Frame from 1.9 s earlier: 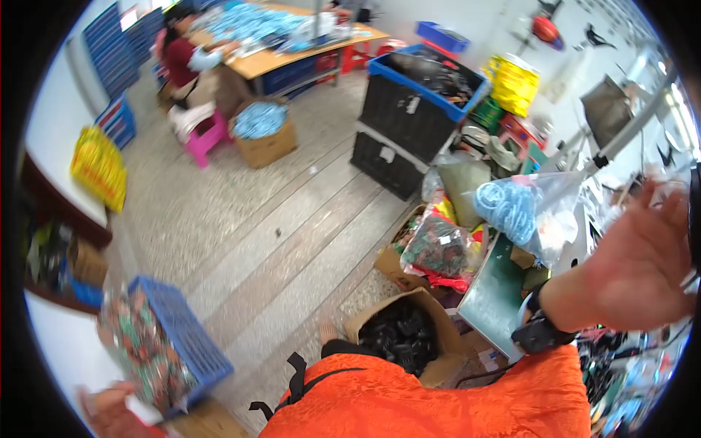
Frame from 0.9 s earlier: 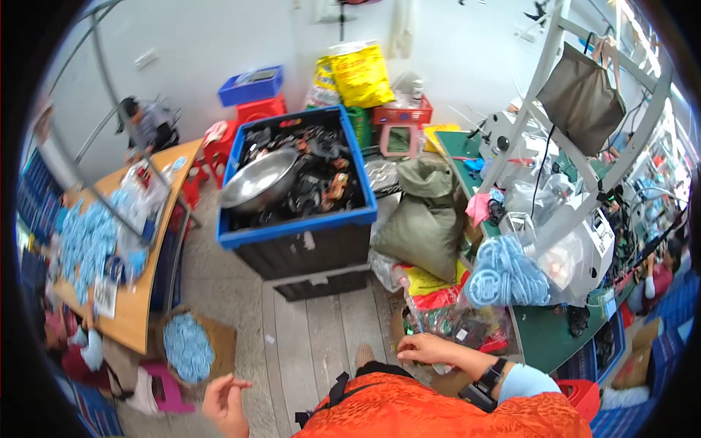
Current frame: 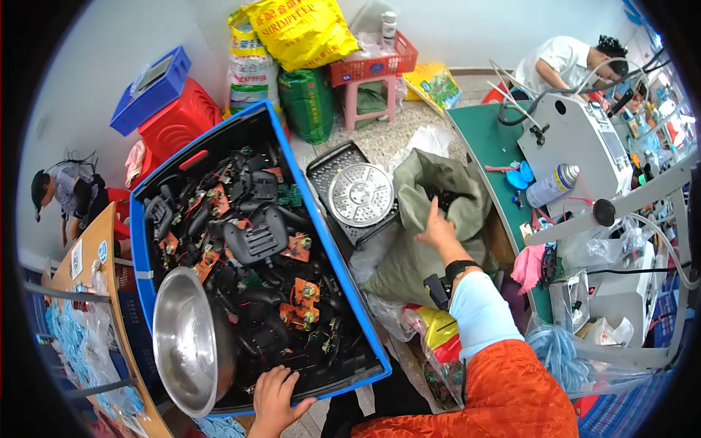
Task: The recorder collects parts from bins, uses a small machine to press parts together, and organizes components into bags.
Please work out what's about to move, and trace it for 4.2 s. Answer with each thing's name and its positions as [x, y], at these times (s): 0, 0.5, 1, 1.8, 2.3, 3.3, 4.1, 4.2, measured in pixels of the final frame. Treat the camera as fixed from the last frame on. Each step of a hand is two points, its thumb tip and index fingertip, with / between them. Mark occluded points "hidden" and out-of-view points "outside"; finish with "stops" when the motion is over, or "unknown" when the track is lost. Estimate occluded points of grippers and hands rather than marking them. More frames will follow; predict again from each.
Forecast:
green woven sack: [429, 235] [442, 264] [429, 347] [448, 340] [438, 340] [431, 349] [434, 344] [428, 340]
steel bowl: [189, 342] [189, 342] [189, 342] [189, 342] [179, 360] [422, 413] [403, 400] [402, 399]
left hand: [317, 402]/[295, 376] [311, 399]/[295, 378] [341, 421]/[336, 399] [384, 405]/[405, 392] [360, 407]/[373, 382] outside [412, 411]/[435, 389] [409, 404]/[427, 384]
right hand: [420, 235]/[435, 203] [456, 337]/[466, 335] outside [302, 412]/[260, 401] [267, 437]/[282, 421] [428, 433]/[441, 422] [393, 421]/[408, 416] [391, 421]/[406, 416]

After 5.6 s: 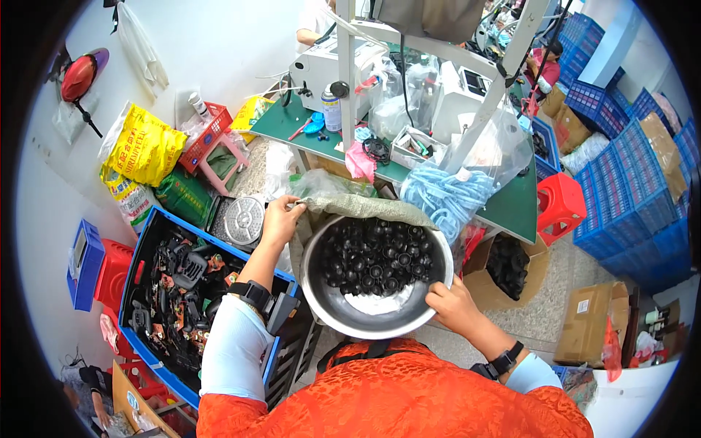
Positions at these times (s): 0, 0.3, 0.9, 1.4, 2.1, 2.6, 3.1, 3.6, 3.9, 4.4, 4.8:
green woven sack: [356, 208] [346, 194] [318, 239] [341, 207] [358, 212] [371, 221] [371, 221] [371, 221] hidden hidden hidden
steel bowl: [377, 276] [354, 267] [449, 267] [552, 304] [593, 345] [586, 310] [613, 305] [622, 252] [620, 221] [587, 173] [554, 158]
heap of small black round plastic parts: [377, 257] [355, 254] [449, 248] [555, 294] [598, 339] [591, 303] [622, 298] [630, 245] [625, 214] [590, 168] [556, 150]
left hand: [303, 207]/[298, 202] [292, 196]/[288, 194] [313, 256]/[309, 220] [315, 209]/[312, 210] [324, 252]/[322, 242] [369, 336]/[369, 325] [473, 324]/[472, 314] [510, 297]/[505, 288] [544, 263]/[538, 256] [558, 256]/[549, 253] [558, 174]/[538, 179]
right hand: [429, 310]/[435, 303] [411, 302]/[418, 299] [500, 340]/[503, 332] [547, 378]/[554, 376] [570, 397]/[577, 393] [567, 360]/[577, 354] [608, 349]/[613, 347] [629, 290]/[633, 287] [633, 250]/[636, 247] [612, 186]/[614, 184] [583, 158]/[584, 157]

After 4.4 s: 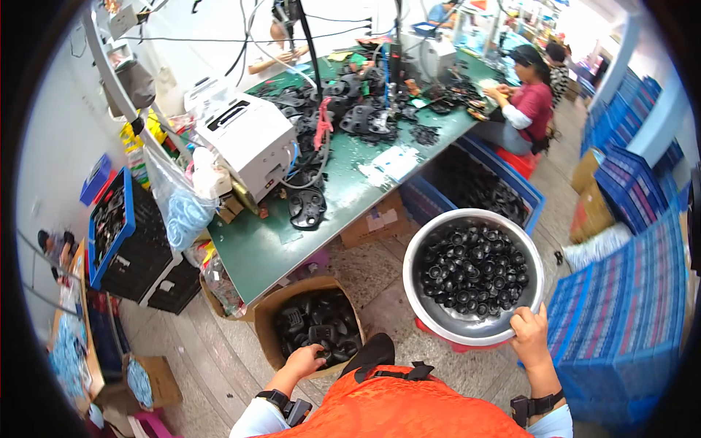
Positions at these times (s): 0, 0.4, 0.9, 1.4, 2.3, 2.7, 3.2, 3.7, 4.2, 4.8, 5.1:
steel bowl: [473, 277] [397, 220] [347, 210] [284, 264] [266, 242] stops
heap of small black round plastic parts: [474, 269] [394, 213] [344, 208] [281, 266] [264, 242] stops
long thin screwdriver: hidden hidden hidden hidden hidden hidden [161, 198] [389, 161] [409, 159] [415, 151] [420, 147]
left hand: [325, 361]/[322, 349] [329, 247]/[319, 245] [317, 266]/[309, 261] [316, 331]/[303, 334] [204, 163]/[205, 161] [187, 178]/[185, 180] [139, 190]/[138, 187] [367, 165]/[360, 160] [364, 138]/[351, 146] [371, 156]/[369, 154] [382, 156]/[381, 155]
right hand: [514, 325]/[516, 326] [456, 244]/[457, 241] [408, 179]/[397, 163] [369, 157]/[366, 152] [371, 186]/[369, 182] [395, 175]/[393, 172] [374, 154]/[367, 145] [419, 160]/[405, 156] [434, 162]/[424, 155] [441, 155]/[431, 147] [448, 152]/[439, 144]

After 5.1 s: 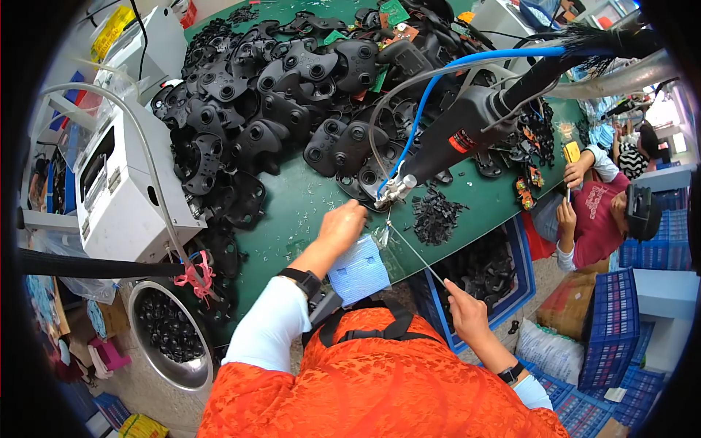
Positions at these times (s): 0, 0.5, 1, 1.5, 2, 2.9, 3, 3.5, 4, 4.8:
long thin screwdriver: [422, 258] [360, 218] [382, 221] [416, 284] [413, 282] [365, 261] [364, 261] [368, 269] [401, 257] [373, 204]
clump of small silver screws: hidden [325, 196] [340, 194] [378, 255] [369, 254] hidden hidden hidden [365, 223] [342, 176]
left hand: [362, 221]/[362, 216] [342, 278]/[338, 259] [350, 266]/[348, 260] [340, 273]/[339, 269] [332, 237]/[344, 237] [318, 199]/[324, 219] [307, 198]/[320, 216] [322, 211]/[326, 229] [337, 211]/[335, 229] [298, 262]/[310, 263]
right hand: [452, 299]/[449, 281] [404, 253]/[394, 235] [423, 260]/[415, 241] [456, 318]/[450, 302] [455, 316]/[447, 300] [406, 300]/[401, 290] [404, 300]/[395, 291] [410, 306]/[401, 298] [433, 296]/[430, 286] [402, 240]/[399, 231]

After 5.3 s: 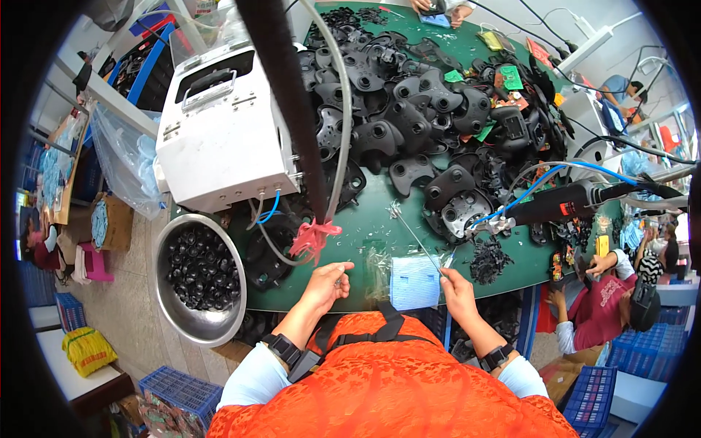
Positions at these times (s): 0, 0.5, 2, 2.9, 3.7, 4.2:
long thin screwdriver: [419, 243] [378, 264] [393, 279] [415, 258] [425, 251] [435, 265]
clump of small silver screws: [394, 209] [340, 240] [352, 254] [381, 229] [399, 198] hidden
left hand: [342, 264]/[352, 268] [332, 275]/[339, 271] [316, 311]/[313, 311] [344, 264]/[352, 264] [391, 181]/[402, 198] [374, 202]/[370, 220]
right hand: [443, 279]/[442, 270] [416, 288]/[411, 279] [425, 303]/[421, 294] [446, 286]/[444, 277] [450, 302]/[448, 291] [461, 309]/[462, 297]

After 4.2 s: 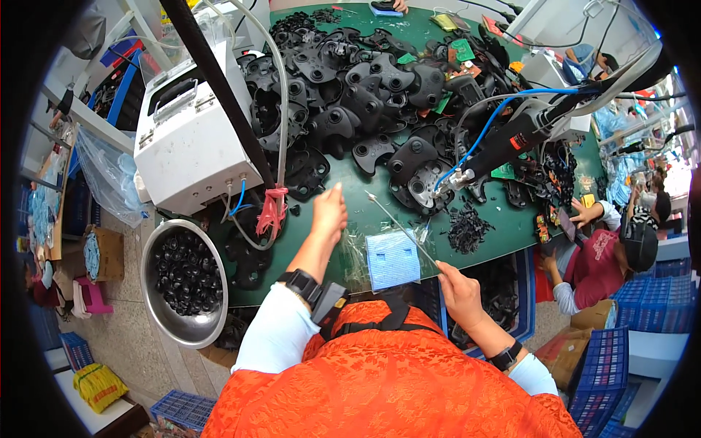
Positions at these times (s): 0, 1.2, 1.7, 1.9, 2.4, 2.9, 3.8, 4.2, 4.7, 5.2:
long thin screwdriver: [407, 234] [390, 265] [444, 257] [442, 245] [400, 265] [403, 254] [396, 270] [397, 279] [400, 279] [395, 292]
clump of small silver screws: hidden [292, 283] [320, 271] [322, 273] [320, 278] [318, 279] [320, 281] [318, 281] [321, 281] [348, 270]
left hand: [340, 184]/[340, 202] [293, 265]/[303, 260] [325, 257]/[336, 252] [326, 257]/[338, 255] [323, 262]/[335, 260] [321, 264]/[332, 262] [325, 264]/[335, 264] [324, 265]/[334, 264] [327, 264]/[337, 264] [349, 242]/[362, 259]
right hand: [442, 276]/[441, 263] [429, 290]/[424, 281] [464, 280]/[462, 271] [469, 277]/[468, 268] [440, 292]/[437, 281] [442, 282]/[439, 272] [434, 297]/[431, 287] [437, 308]/[434, 298] [440, 309]/[438, 298] [438, 315]/[433, 304]

